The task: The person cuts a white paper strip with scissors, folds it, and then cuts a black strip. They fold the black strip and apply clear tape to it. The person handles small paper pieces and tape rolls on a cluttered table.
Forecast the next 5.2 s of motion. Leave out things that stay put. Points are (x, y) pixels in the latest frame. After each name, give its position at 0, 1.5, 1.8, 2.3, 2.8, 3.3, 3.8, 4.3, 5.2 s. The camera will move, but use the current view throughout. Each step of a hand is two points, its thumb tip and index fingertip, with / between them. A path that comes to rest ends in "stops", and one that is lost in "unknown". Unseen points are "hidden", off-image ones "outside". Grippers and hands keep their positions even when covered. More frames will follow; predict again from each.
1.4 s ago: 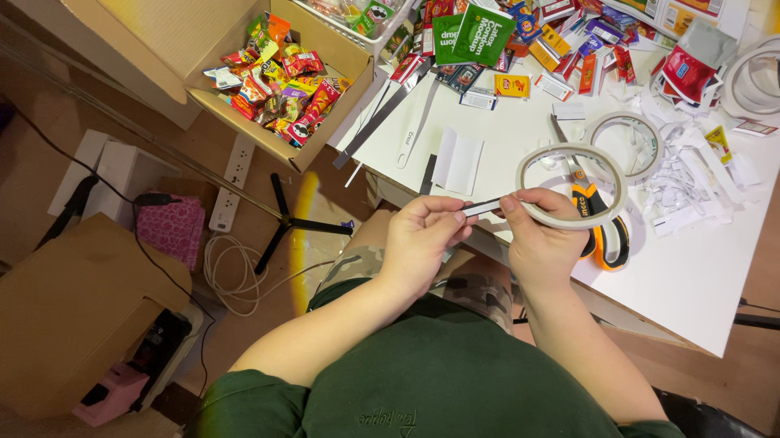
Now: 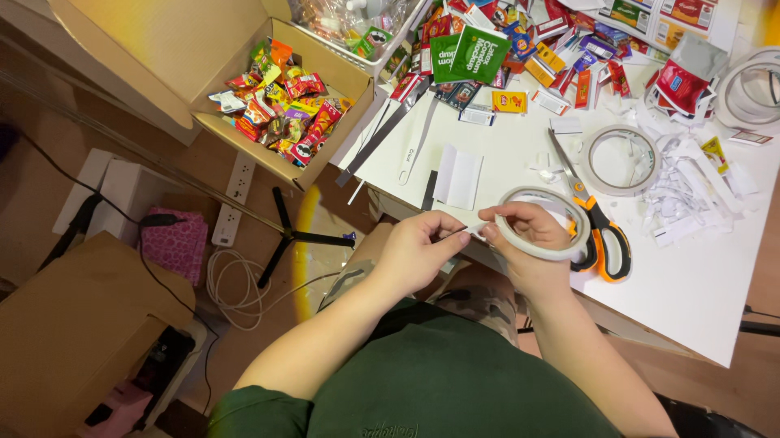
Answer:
white double-sided tape roll: (542, 224) (568, 249) (574, 254) (613, 278) (569, 228) (566, 217) (569, 205) (561, 221) (550, 230)
short black paper strip: (475, 230) (481, 246) (483, 252) (447, 255) (477, 239) (472, 223) (488, 214) stops
short black paper strip: (429, 190) (429, 190) (429, 190) (429, 190) (429, 190) (429, 190) (427, 192) (459, 201) (487, 222)
left hand: (467, 235)/(464, 232) (477, 240)/(478, 244) (478, 242)/(480, 245) (457, 224)/(463, 227) (469, 240)/(484, 215) (453, 227)/(442, 191) (423, 210)/(409, 211) (444, 219)/(445, 207) (473, 245)/(475, 224)
right hand: (484, 226)/(500, 207) (487, 254)/(511, 258) (492, 255)/(518, 261) (510, 267)/(543, 281) (486, 243)/(526, 217) (489, 219)/(523, 202) (513, 209)/(528, 191) (505, 220)/(533, 210) (482, 228)/(509, 220)

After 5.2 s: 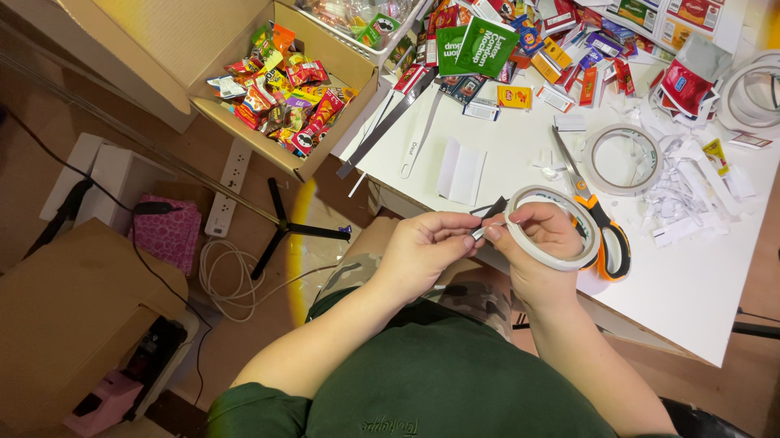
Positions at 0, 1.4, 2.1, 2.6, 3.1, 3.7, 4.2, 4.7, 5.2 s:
white double-sided tape roll: (552, 227) (590, 243) (580, 242) (583, 239) (573, 241) (575, 273) (598, 285) (562, 265) (585, 250)
short black paper strip: (489, 218) (489, 235) (494, 233) (489, 238) (494, 227) (486, 233) (458, 240) (482, 237) (492, 230)
left hand: (473, 241)/(476, 219) (465, 248)/(474, 233) (485, 235)/(492, 242) (460, 249)/(479, 240) (485, 230)/(487, 232) (474, 227)/(483, 227) (465, 218)/(475, 215) (477, 239)/(469, 187) (470, 238)/(462, 204)
right hand: (483, 224)/(511, 216) (512, 213)/(535, 214) (507, 219)/(531, 217) (518, 208)/(541, 210) (500, 225)/(521, 216) (484, 240)/(515, 238) (509, 254)/(557, 243) (492, 236)/(535, 217) (514, 227)/(556, 207)

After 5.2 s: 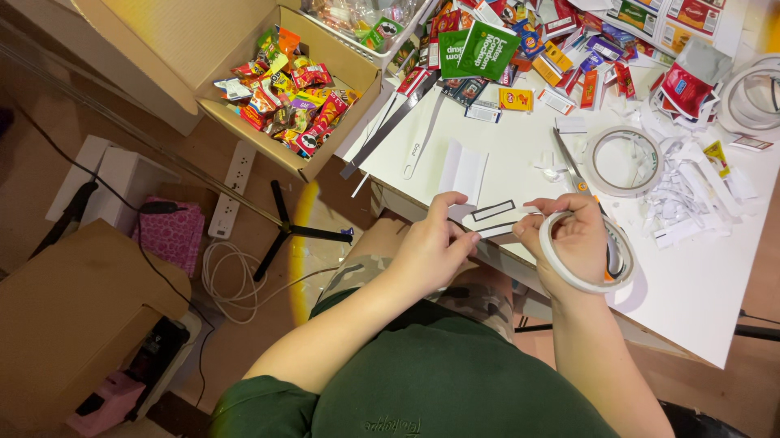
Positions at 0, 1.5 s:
white double-sided tape roll: (587, 249) (600, 201)
left hand: (473, 237)/(465, 203) (488, 237)/(491, 241)
right hand: (517, 227)/(558, 207) (546, 212)/(531, 188)

